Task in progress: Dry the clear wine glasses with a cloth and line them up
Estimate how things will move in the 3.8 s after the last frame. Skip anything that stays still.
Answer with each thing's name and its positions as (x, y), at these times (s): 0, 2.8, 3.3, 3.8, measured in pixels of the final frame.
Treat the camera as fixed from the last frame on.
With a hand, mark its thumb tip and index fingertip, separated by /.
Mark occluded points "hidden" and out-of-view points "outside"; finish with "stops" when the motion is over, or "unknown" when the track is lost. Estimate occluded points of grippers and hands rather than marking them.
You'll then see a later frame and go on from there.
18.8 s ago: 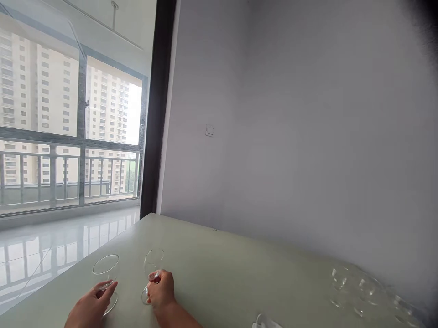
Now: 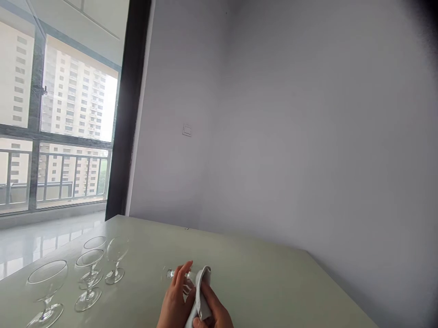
small clear wine glass: (182, 279) (219, 302) (216, 300) (207, 320)
light grey cloth: (200, 299) hidden hidden (224, 313)
left hand: (190, 287)/(192, 266) (209, 303)/(208, 286) (204, 307)/(203, 290) outside

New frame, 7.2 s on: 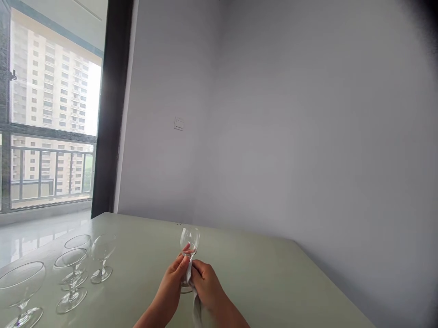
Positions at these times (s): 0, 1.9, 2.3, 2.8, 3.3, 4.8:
small clear wine glass: (188, 253) (171, 246) (187, 254) (240, 246) (257, 251) (256, 251)
light grey cloth: (195, 296) (176, 297) (180, 296) (180, 296) (180, 296) (159, 316)
left hand: (187, 255)/(192, 250) (180, 254)/(176, 251) (194, 264)/(194, 260) (199, 292)/(203, 278) (200, 298)/(206, 295) unknown
right hand: (189, 266)/(183, 274) (186, 272)/(180, 292) (191, 279)/(187, 271) (236, 255)/(234, 256) (252, 259)/(254, 264) (198, 291)/(202, 298)

